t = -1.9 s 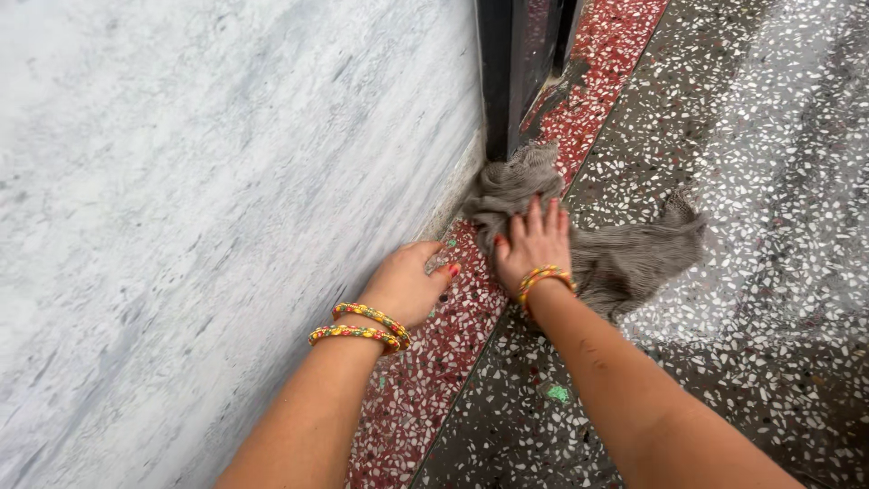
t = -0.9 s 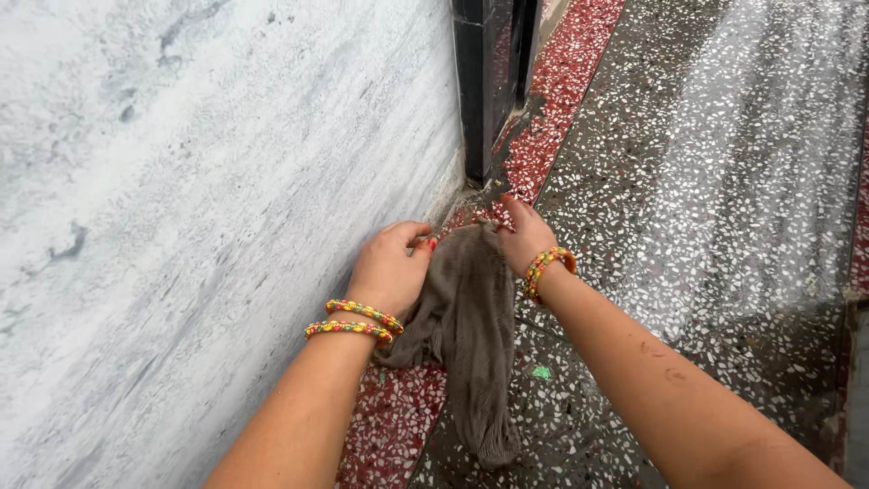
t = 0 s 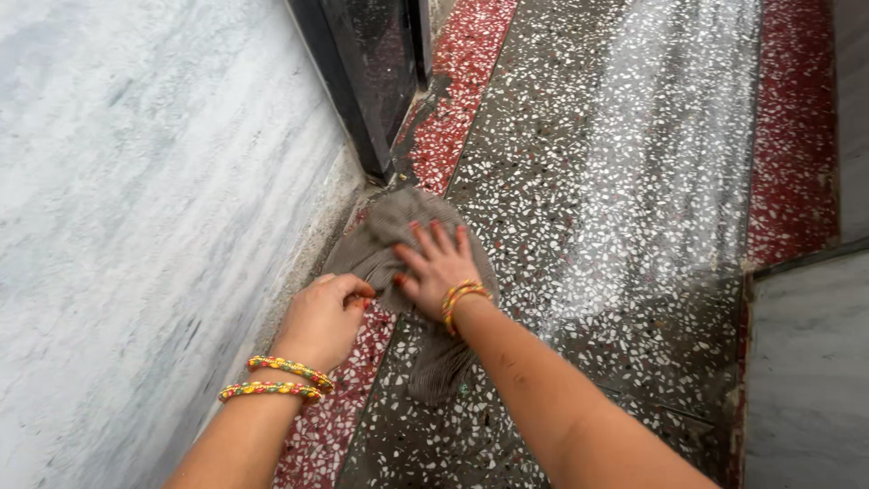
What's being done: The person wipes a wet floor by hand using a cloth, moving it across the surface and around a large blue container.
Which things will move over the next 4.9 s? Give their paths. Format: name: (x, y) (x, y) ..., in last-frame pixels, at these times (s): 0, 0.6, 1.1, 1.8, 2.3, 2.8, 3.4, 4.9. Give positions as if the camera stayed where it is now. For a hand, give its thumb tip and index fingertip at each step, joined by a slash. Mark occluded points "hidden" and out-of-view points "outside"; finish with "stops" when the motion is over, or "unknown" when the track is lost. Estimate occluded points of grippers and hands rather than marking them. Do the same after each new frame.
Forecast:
gray-brown knitted cleaning cloth: (410, 265) (667, 286) (468, 419) (666, 285) (555, 187) (398, 395) (429, 376) (490, 363)
left hand: (357, 303)/(366, 295) (397, 319)/(399, 300) (445, 318)/(442, 299) (344, 335)/(346, 299) (353, 340)/(358, 302) (351, 308)/(355, 300) (373, 325)/(371, 321) (417, 323)/(420, 295)
right hand: (402, 279)/(404, 249) (648, 301)/(682, 280) (426, 483)/(435, 433) (684, 287)/(702, 263) (542, 198)/(557, 171) (351, 438)/(344, 395) (456, 394)/(442, 358) (460, 397)/(466, 362)

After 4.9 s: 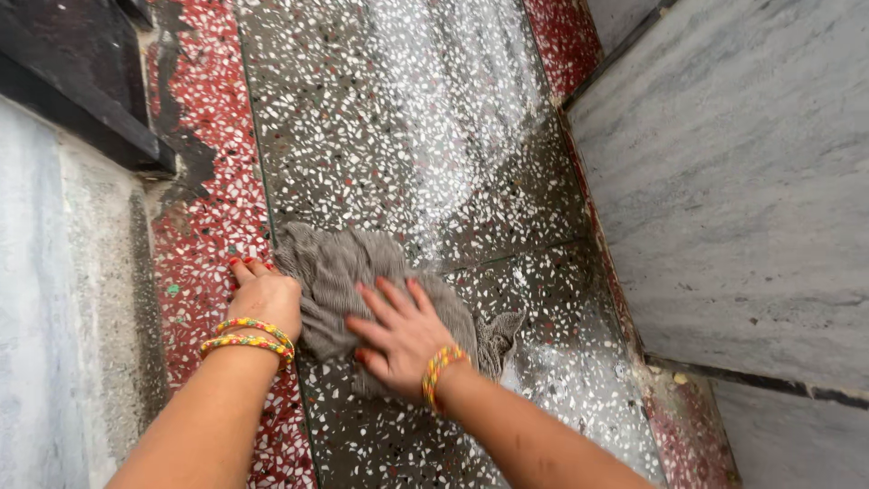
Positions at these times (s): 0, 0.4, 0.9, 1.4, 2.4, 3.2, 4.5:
gray-brown knitted cleaning cloth: (373, 299) (466, 194) (574, 308) (534, 297) (432, 433) (623, 400) (464, 319)
left hand: (280, 303)/(267, 272) (305, 332)/(266, 278) (312, 324)/(282, 285) (303, 325)/(276, 289) (395, 298)/(363, 252) (381, 340)/(353, 289) outside/(263, 448)
right hand: (361, 348)/(350, 311) (462, 211)/(470, 178) (547, 340)/(572, 309) (511, 324)/(528, 283) (450, 468)/(428, 428) (670, 389)/(692, 369) (493, 246)/(516, 211)

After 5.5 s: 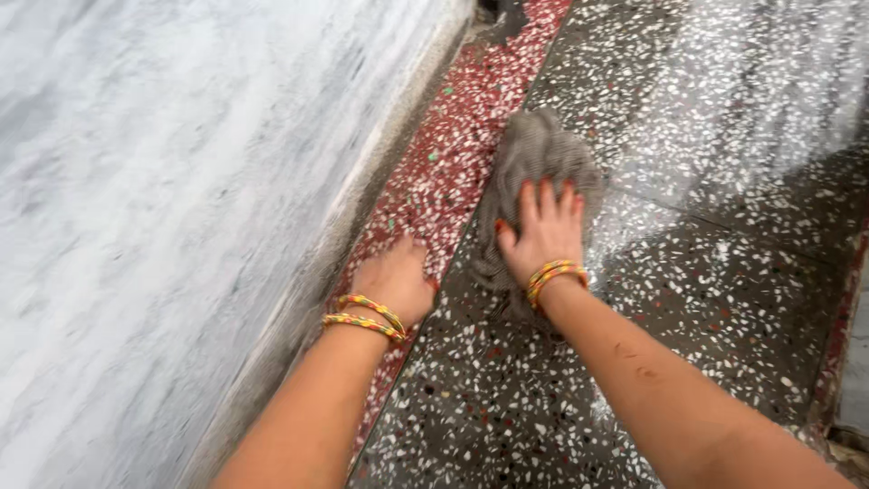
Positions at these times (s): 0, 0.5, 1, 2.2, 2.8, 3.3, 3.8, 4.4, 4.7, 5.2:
gray-brown knitted cleaning cloth: (539, 190) (284, 471) (347, 346) (436, 359) (676, 332) (541, 439) outside (587, 397) (811, 394) outside
left hand: (431, 290)/(416, 262) (246, 306)/(250, 237) (248, 298)/(242, 228) (283, 395)/(285, 333) (448, 425)/(386, 338) (449, 403)/(394, 337) (466, 409)/(401, 330) (467, 359)/(409, 288) stops
right hand: (503, 226)/(530, 180) outside (333, 328)/(328, 279) (450, 369)/(451, 312) (615, 352)/(694, 321) outside/(552, 442) outside (580, 407)/(625, 357) (792, 396)/outside outside

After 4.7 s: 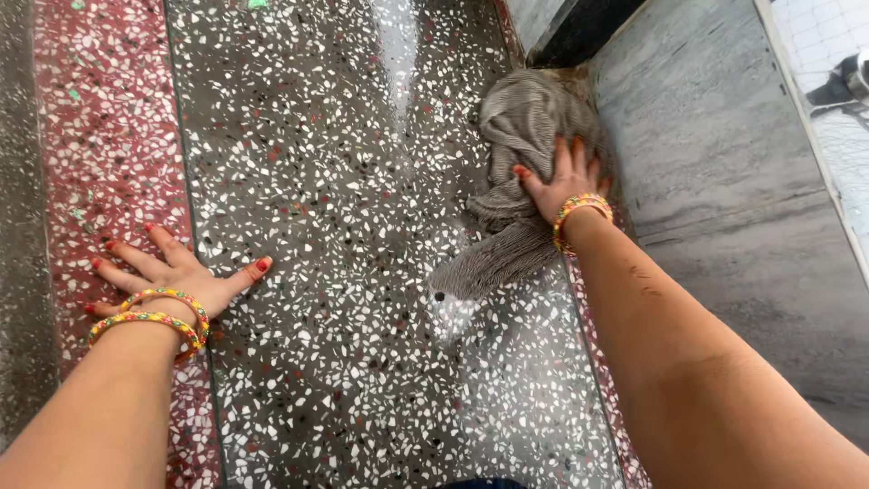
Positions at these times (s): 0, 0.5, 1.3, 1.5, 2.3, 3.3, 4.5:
gray-brown knitted cleaning cloth: (527, 170) (556, 363) (477, 241) (574, 269) (376, 243) (411, 140) outside
left hand: (271, 267)/(150, 226) (270, 259)/(144, 218) (287, 327)/(168, 284) (289, 352)/(169, 287) (282, 335)/(168, 263) (237, 379)/(116, 288) (74, 437)/(38, 400)
right hand: (517, 173)/(563, 139) (522, 384)/(569, 357) (477, 256)/(510, 207) (569, 288)/(612, 255) (342, 275)/(367, 218) (381, 163)/(410, 119) outside

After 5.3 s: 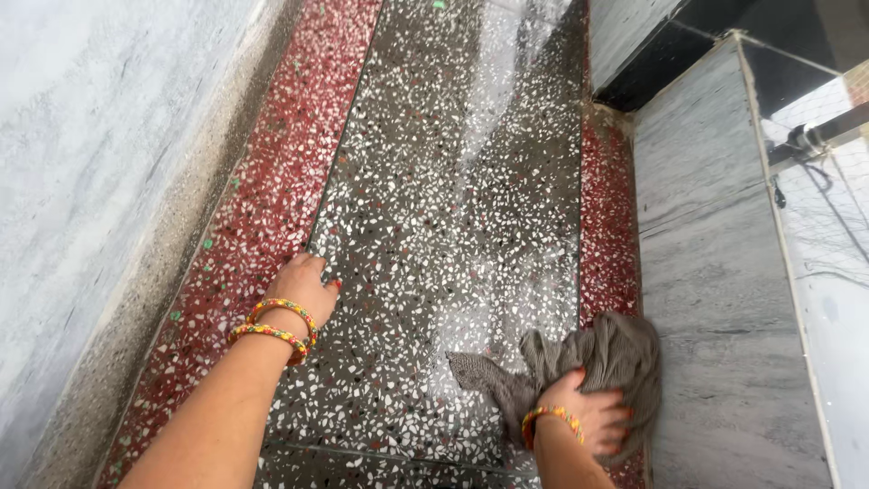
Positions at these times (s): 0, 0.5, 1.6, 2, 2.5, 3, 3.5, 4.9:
gray-brown knitted cleaning cloth: (591, 374) (368, 361) (478, 130) (291, 178) (304, 123) (339, 240) (367, 198) (436, 126)
left hand: (335, 281)/(321, 263) (333, 262)/(318, 243) (309, 317)/(256, 240) (285, 341)/(228, 266) (287, 262)/(245, 195) (287, 134)/(292, 121) (346, 139)/(332, 124) (388, 190)/(328, 157)
right hand: (580, 365)/(625, 391) (350, 444)/(362, 386) (434, 140)/(467, 122) (278, 220)/(278, 179) (289, 158)/(291, 120) (304, 299)/(277, 271) (358, 207)/(351, 176) (423, 133)/(447, 112)

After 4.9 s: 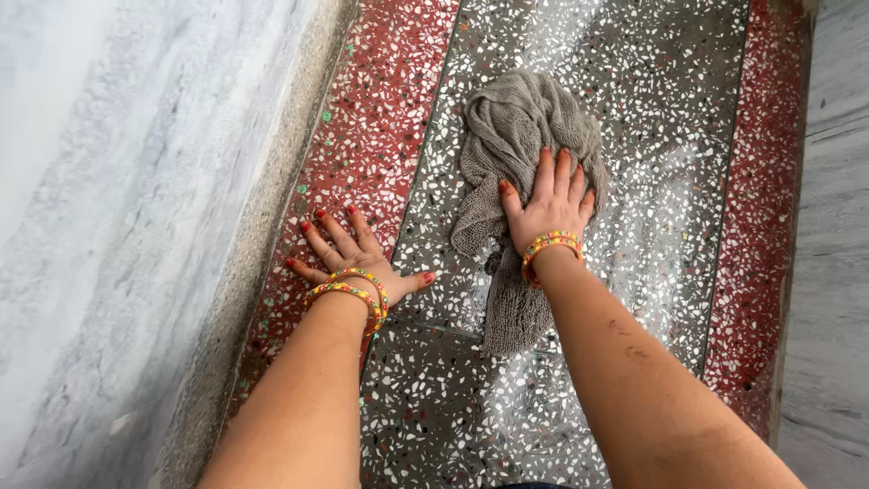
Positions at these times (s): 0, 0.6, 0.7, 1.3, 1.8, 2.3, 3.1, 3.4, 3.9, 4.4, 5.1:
gray-brown knitted cleaning cloth: (527, 177) (526, 287) (515, 316) (586, 232) (707, 333) (456, 316) (725, 209) (559, 123) (454, 84) (454, 84) (464, 89)
left hand: (431, 283)/(348, 208) (435, 262)/(347, 193) (438, 259)/(350, 189) (431, 252)/(351, 184) (418, 216)/(361, 152) (409, 203)/(357, 150) (411, 241)/(331, 162) (409, 241)/(329, 164) (413, 201)/(344, 124) (405, 194)/(336, 118) (296, 311)/(257, 253)
right hand: (504, 187)/(549, 152) (495, 359)/(525, 303) (488, 385)/(505, 326) (575, 236)/(620, 193) (686, 336)/(746, 347) (437, 397)/(444, 339) (685, 190)/(734, 191) (498, 150)/(538, 116) (436, 144)/(449, 93) (431, 133)/(446, 84) (440, 131)/(455, 82)

